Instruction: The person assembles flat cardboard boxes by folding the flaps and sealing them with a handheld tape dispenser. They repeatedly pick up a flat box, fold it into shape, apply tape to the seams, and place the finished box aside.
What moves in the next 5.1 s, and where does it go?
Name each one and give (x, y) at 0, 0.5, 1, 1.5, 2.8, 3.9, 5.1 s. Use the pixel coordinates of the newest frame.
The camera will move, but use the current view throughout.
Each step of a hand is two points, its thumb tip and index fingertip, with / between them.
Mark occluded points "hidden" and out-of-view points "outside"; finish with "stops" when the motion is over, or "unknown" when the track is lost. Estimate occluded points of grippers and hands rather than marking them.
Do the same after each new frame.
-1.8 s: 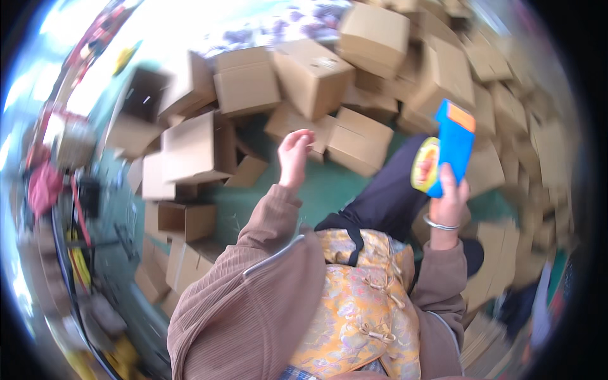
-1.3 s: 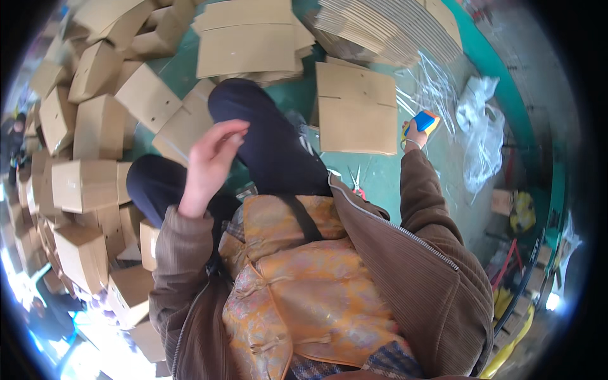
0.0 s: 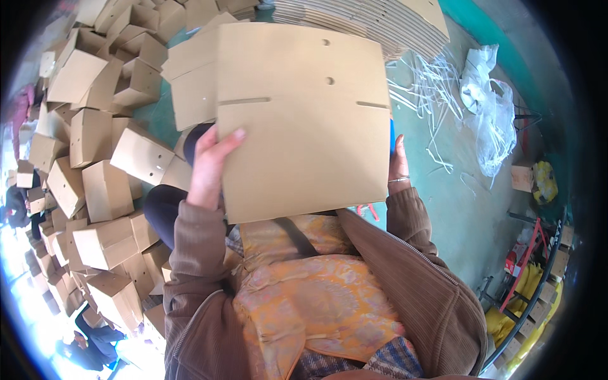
blue and orange tape dispenser: (392, 136) (190, 136) (175, 168) (168, 156) (175, 132) (148, 194) (149, 155)
brown cardboard box: (302, 123) (163, 187) (172, 209) (179, 204) (161, 188) (168, 186) (153, 184)
left hand: (240, 133)/(245, 120) (187, 178)/(177, 164) (179, 189)/(179, 182) (187, 198)/(179, 186) (137, 186)/(135, 177) (140, 180)/(135, 173) (186, 184)/(186, 181)
right hand: (397, 136)/(378, 133) (196, 176)/(212, 155) (180, 185)/(186, 179) (174, 181)/(174, 162) (188, 154)/(197, 141) (146, 202)/(153, 201) (149, 164)/(157, 164)

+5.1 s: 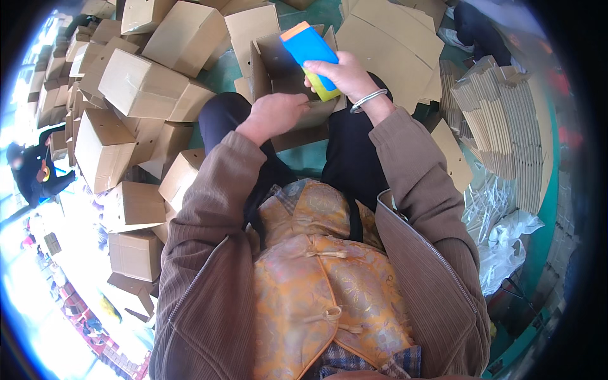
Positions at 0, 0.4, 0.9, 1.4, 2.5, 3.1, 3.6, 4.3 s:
blue and orange tape dispenser: (312, 55) (324, 56) (316, 96) (321, 104) (321, 60) (318, 60) (310, 68) (294, 90)
brown cardboard box: (290, 84) (291, 81) (292, 75) (289, 80) (296, 83) (293, 86) (291, 92) (280, 92)
left hand: (304, 109)/(303, 106) (301, 92)/(298, 87) (294, 55)/(293, 32) (296, 90)/(299, 74) (295, 57)/(287, 41) (294, 66)/(292, 42) (292, 64)/(290, 51) (289, 41)/(284, 63)
right hand: (307, 64)/(307, 70) (323, 67)/(316, 69) (308, 108)/(306, 108) (329, 115)/(319, 115) (329, 51)/(319, 54) (326, 53)/(316, 57) (312, 71)/(305, 76) (293, 107)/(290, 107)

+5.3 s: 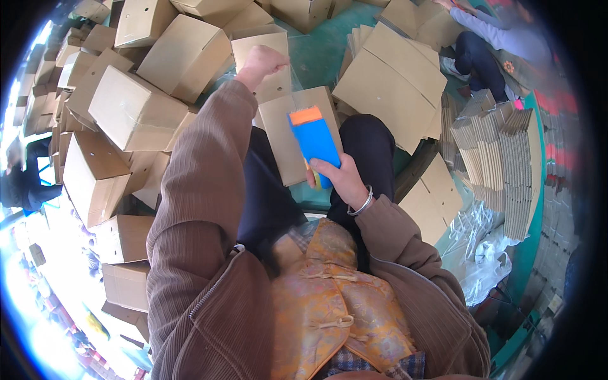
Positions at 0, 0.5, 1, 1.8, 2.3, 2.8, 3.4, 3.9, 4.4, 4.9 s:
blue and orange tape dispenser: (314, 144) (313, 141) (312, 140) (322, 170) (338, 231) (315, 185) (367, 130) (233, 133) (181, 272) (453, 250)
brown cardboard box: (296, 135) (300, 133) (299, 135) (306, 134) (307, 136) (305, 134) (304, 142) (126, 304) hidden hidden
left hand: (289, 63)/(284, 68) (290, 88)/(287, 93) (289, 99)/(289, 105) (314, 87)/(297, 90) (316, 86)/(299, 85) (323, 99)/(307, 72) (301, 128)/(282, 114) (178, 243)/(148, 199) (154, 297)/(147, 283) (399, 226)/(400, 208)
right hand: (313, 161)/(309, 166) (312, 158)/(311, 164) (312, 154)/(311, 161) (322, 175)/(320, 184) (337, 235)/(336, 242) (303, 166)/(303, 167) (354, 132)/(360, 134) (241, 174)/(236, 150) (208, 297)/(200, 278) (448, 239)/(441, 243)

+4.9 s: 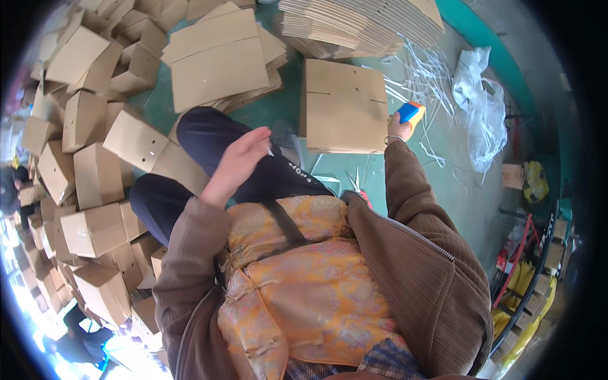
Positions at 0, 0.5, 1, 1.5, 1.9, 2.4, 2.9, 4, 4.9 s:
blue and orange tape dispenser: (409, 115) (394, 132) (401, 138) (252, 53) (190, 147) (171, 124) (167, 102) (143, 173) (169, 145)
brown cardboard box: (345, 106) (343, 103) (339, 95) (196, 111) (179, 175) (181, 172) (160, 164) (161, 157) (164, 157)
left hand: (265, 144)/(265, 130) (311, 130)/(307, 131) (302, 115)/(302, 116) (176, 176)/(156, 162) (202, 172)/(179, 155) (191, 172)/(179, 165) (138, 176)/(133, 172) (136, 160)/(133, 162) (153, 143)/(155, 136)
right hand: (393, 111)/(393, 120) (380, 133)/(389, 140) (395, 134)/(392, 138) (239, 96)/(241, 87) (176, 153)/(186, 153) (171, 142)/(179, 137) (180, 123)/(187, 110) (157, 189)/(156, 180) (173, 164)/(174, 159)

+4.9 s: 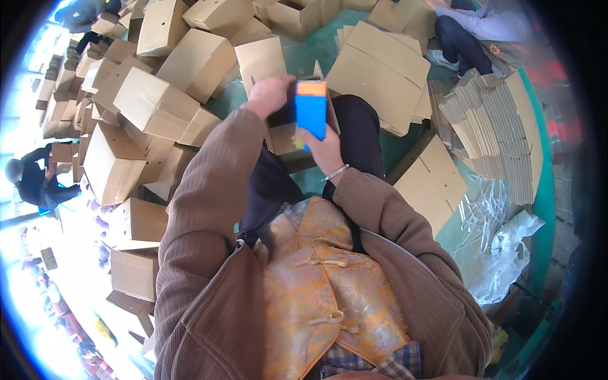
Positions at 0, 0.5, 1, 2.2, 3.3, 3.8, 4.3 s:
blue and orange tape dispenser: (311, 111) (359, 77) (315, 90) (308, 101) (301, 117) stops
left hand: (289, 92)/(292, 88) (300, 133)/(292, 107) (277, 77)/(265, 65) (294, 109)/(296, 87) (300, 82)/(297, 95) (299, 84)/(298, 98) (295, 79)/(292, 83)
right hand: (301, 130)/(303, 126) (369, 72)/(359, 71) (317, 85)/(311, 88) (309, 109)/(305, 110) (298, 134)/(298, 134) (298, 138)/(299, 136) (299, 127)/(298, 132)

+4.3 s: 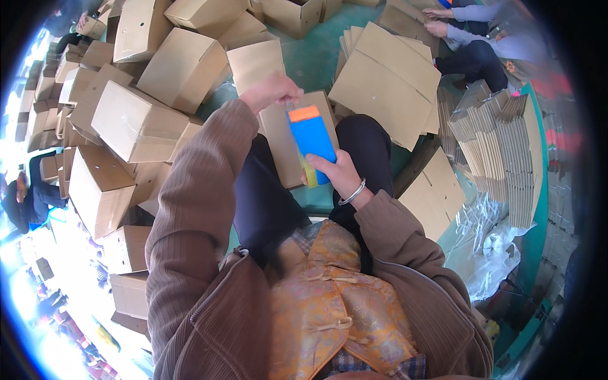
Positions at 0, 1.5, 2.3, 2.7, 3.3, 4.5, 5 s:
blue and orange tape dispenser: (312, 142) (315, 152) (335, 240) (310, 193) (363, 147) (169, 294) (461, 235)
left hand: (300, 93)/(296, 97) (303, 91)/(292, 100) (312, 90)/(296, 97) (314, 92)/(299, 83) (319, 171)/(325, 135) (166, 314)/(159, 299) (399, 220)/(401, 204)
right hand: (309, 158)/(306, 161) (311, 161)/(311, 169) (333, 247)/(330, 252) (301, 174)/(301, 174) (348, 149)/(356, 142) (195, 313)/(184, 301) (454, 226)/(449, 230)

